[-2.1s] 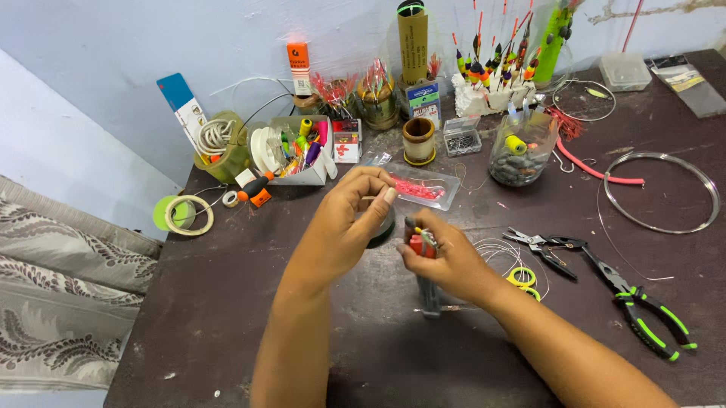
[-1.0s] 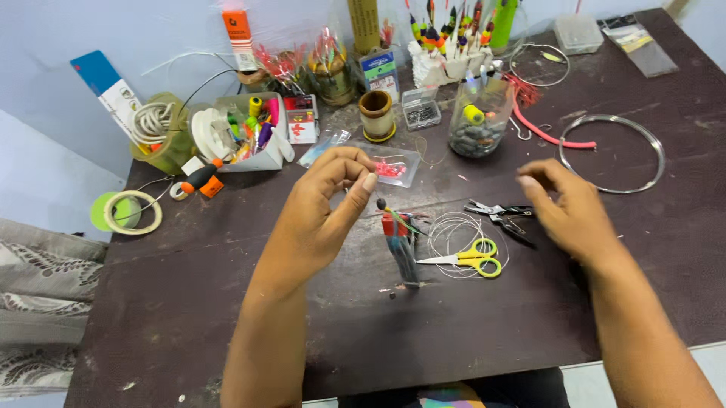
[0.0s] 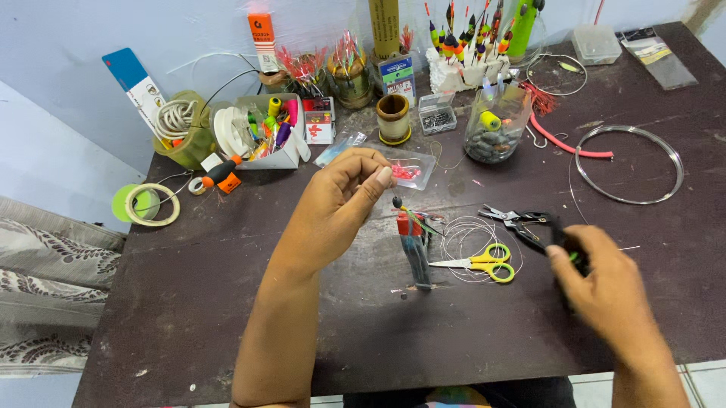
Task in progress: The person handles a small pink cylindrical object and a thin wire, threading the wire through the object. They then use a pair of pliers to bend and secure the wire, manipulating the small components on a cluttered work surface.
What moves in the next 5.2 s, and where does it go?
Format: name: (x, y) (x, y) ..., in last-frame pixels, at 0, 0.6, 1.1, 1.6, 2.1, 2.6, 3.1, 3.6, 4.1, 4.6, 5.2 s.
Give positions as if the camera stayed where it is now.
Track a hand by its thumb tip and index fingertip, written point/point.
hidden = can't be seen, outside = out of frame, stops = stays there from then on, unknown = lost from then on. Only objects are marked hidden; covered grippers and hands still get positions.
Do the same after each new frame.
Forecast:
green and black long-nose pliers: (571, 255) (341, 272) (373, 293) stops
metal spring clamp with red tips: (415, 252) (415, 252) (415, 252) (412, 258) (411, 227) (465, 232) (529, 232) (526, 227) (511, 242) stops
wire fishing lure with sinker and beads: (405, 210) (396, 209) (396, 208) (398, 206) (394, 204) (443, 220) (442, 248) (442, 253) (431, 247) (434, 248) (434, 252)
left hand: (386, 174)/(390, 187) (384, 172)/(382, 189) (385, 175)/(384, 190) (381, 171)/(382, 186) (375, 169)/(375, 182) (410, 212)/(409, 227) (410, 236)/(412, 250) (422, 239)/(423, 252) (415, 243)/(418, 256) (406, 240)/(409, 251) (410, 242)/(411, 256)
right hand: (553, 254)/(563, 235) (361, 284)/(364, 279) (336, 297)/(344, 299) (385, 206)/(391, 194) (378, 214)/(384, 179) (441, 240)/(427, 192) (450, 258)/(428, 219) (449, 266)/(432, 227) (416, 252)/(413, 230) (429, 254)/(418, 244) (423, 257)/(418, 251)

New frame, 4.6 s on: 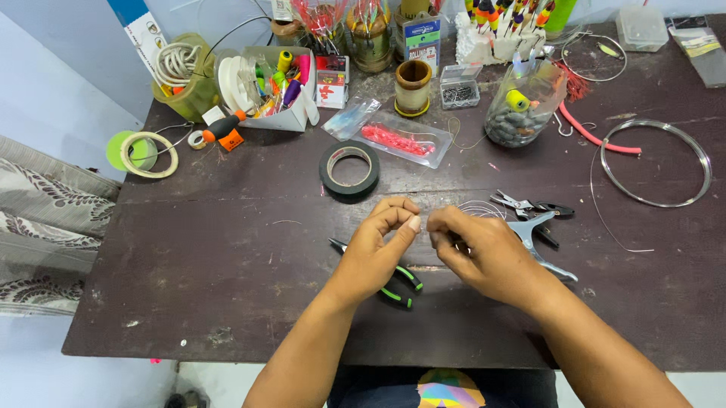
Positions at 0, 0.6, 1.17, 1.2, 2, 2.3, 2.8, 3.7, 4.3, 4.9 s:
green and black long-nose pliers: (397, 283) (397, 283) (397, 283) (397, 283) (371, 270) (394, 306) (377, 305) (368, 300) (358, 300) (358, 300)
wire fishing lure with sinker and beads: (445, 235) (444, 240) (446, 241) (446, 241) (457, 242) (445, 241) (440, 237) (429, 238) stops
left hand: (416, 224)/(418, 236) (420, 226)/(420, 241) (387, 230)/(387, 244) (386, 236)/(381, 250) (383, 285)/(366, 261) (417, 320)/(422, 316) (409, 321)/(426, 307) (395, 315)/(413, 311) (388, 311)/(404, 309) (386, 309)/(405, 304)
right hand: (438, 241)/(428, 229) (431, 242)/(427, 237) (433, 240)/(425, 235) (434, 241)/(425, 235) (432, 236)/(435, 240) (427, 238)/(428, 240) (425, 236)/(425, 238) (428, 238)/(424, 240) (423, 242)/(419, 240) (420, 242)/(416, 240)

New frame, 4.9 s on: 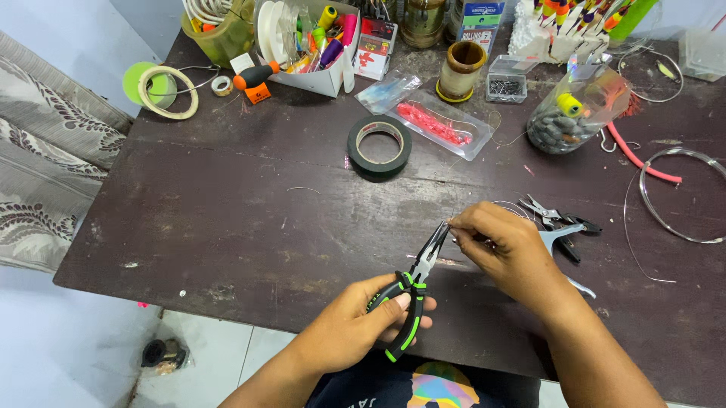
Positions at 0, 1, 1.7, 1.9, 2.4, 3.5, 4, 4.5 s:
green and black long-nose pliers: (412, 284) (412, 283) (411, 283) (412, 283) (409, 278) (429, 285) (459, 290) (495, 287)
metal spring clamp with red tips: (551, 240) (551, 240) (551, 240) (551, 240) (551, 240) (559, 292) (552, 275) (558, 269)
wire fishing lure with sinker and beads: (459, 230) (461, 233) (461, 232) (461, 232) (467, 236) (491, 234) (537, 244) (591, 231)
left hand: (410, 296)/(428, 293) (411, 294)/(429, 292) (409, 296)/(424, 298) (409, 294)/(423, 298) (412, 293)/(425, 278) (424, 303)/(440, 281) (453, 307)/(471, 282) (482, 309)/(502, 277)
right hand: (455, 233)/(450, 230) (454, 234)/(453, 235) (454, 235)/(451, 236) (454, 236)/(452, 234) (452, 233)/(449, 235) (478, 247)/(467, 249) (572, 202)/(505, 227) (684, 175)/(543, 207)

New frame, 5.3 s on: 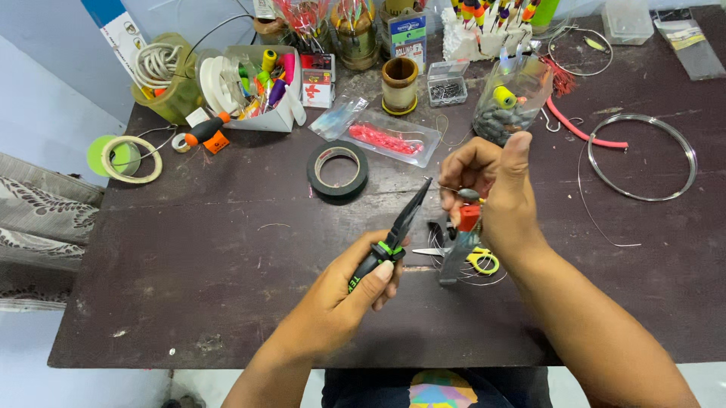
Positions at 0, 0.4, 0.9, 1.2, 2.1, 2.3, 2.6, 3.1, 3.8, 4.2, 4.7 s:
green and black long-nose pliers: (388, 249) (415, 246) (392, 255) (381, 255) (369, 261) (374, 260) (363, 253) (343, 259) (349, 226) (366, 218) (338, 206)
metal spring clamp with red tips: (458, 247) (507, 245) (488, 262) (480, 263) (469, 273) (463, 265) (437, 244) (452, 237) (491, 217) (490, 236) (571, 198)
wire fishing lure with sinker and beads: (471, 196) (508, 197) (466, 208) (443, 203) (431, 217) (436, 213) (412, 209) (418, 201) (421, 175) (429, 168) (399, 152)
left hand: (390, 268)/(409, 247) (418, 262)/(433, 252) (395, 272)/(412, 248) (387, 276)/(403, 254) (369, 280)/(391, 254) (375, 279)/(397, 256) (364, 272)/(380, 242) (340, 277)/(363, 249) (351, 245)/(371, 223) (369, 235)/(385, 212) (340, 222)/(360, 199)
right hand: (525, 141)/(450, 181) (564, 143)/(487, 180) (436, 224)/(432, 197) (420, 216)/(413, 227) (396, 253)/(398, 231) (433, 221)/(417, 215) (421, 268)/(436, 220) (443, 254)/(465, 196) (487, 241)/(493, 211) (485, 261)/(495, 227) (545, 218)/(589, 217)

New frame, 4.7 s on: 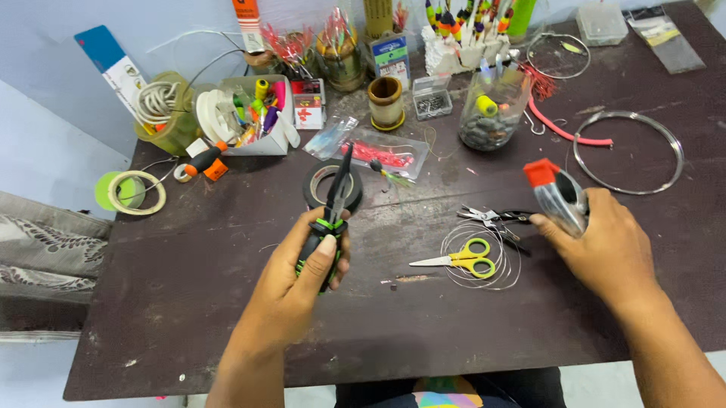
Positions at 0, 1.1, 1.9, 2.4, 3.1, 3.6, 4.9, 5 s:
green and black long-nose pliers: (329, 226) (358, 216) (385, 254) (393, 262) (395, 269) (397, 269) stops
metal spring clamp with red tips: (559, 198) (589, 227) stops
wire fishing lure with sinker and beads: (382, 170) (410, 162) (420, 204) (428, 212) (441, 220) (443, 227) (433, 222) (433, 221)
yellow-handled scissors: (464, 260) (458, 256) (477, 217) (489, 215) stops
loose coil of thin white wire: (479, 254) (470, 237) (500, 195) (504, 204) stops
left hand: (331, 240)/(350, 217) (359, 228)/(372, 213) (391, 268)/(392, 246) (397, 276)/(406, 257) (401, 280)/(409, 262) (402, 281)/(408, 260) (407, 287)/(404, 261) (407, 287)/(404, 261)
right hand: (537, 221)/(581, 215) (448, 295)/(460, 271) (481, 232)/(479, 224) (434, 193)/(412, 196) (430, 224)/(424, 207) (428, 225)/(430, 221) (427, 225)/(431, 226) (427, 222)/(434, 226)

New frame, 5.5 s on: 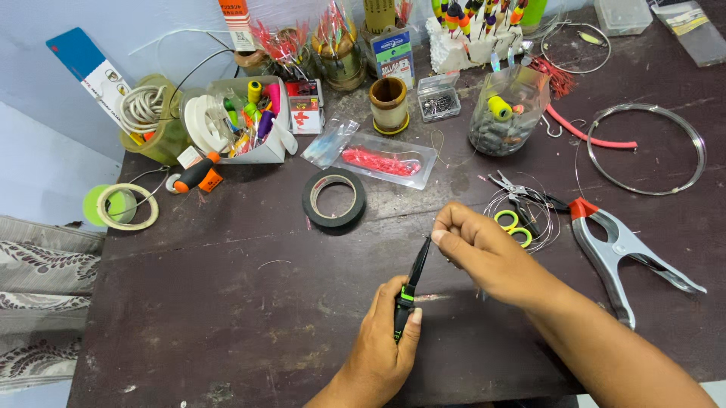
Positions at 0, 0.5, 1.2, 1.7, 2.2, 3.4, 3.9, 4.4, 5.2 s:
green and black long-nose pliers: (405, 297) (405, 296) (405, 297) (405, 301) (392, 306) (361, 302) (365, 303) (365, 307) (381, 306)
wire fishing lure with sinker and beads: (449, 252) (464, 270) (471, 277) (450, 255) (426, 240) (418, 248) (419, 248) (409, 247) (433, 248)
left hand: (415, 312)/(409, 279) (416, 311)/(410, 278) (416, 309)/(408, 277) (411, 316)/(419, 293) (396, 322)/(411, 307) (368, 317)/(370, 324) (371, 318)/(368, 335) (369, 320)/(369, 338) (391, 321)/(395, 298)
right hand: (435, 233)/(440, 246) (435, 229)/(443, 243) (433, 230)/(442, 241) (432, 250)/(431, 237) (424, 245)/(427, 245) (409, 254)/(402, 242) (413, 250)/(412, 244) (412, 251)/(415, 257) (420, 247)/(420, 248)

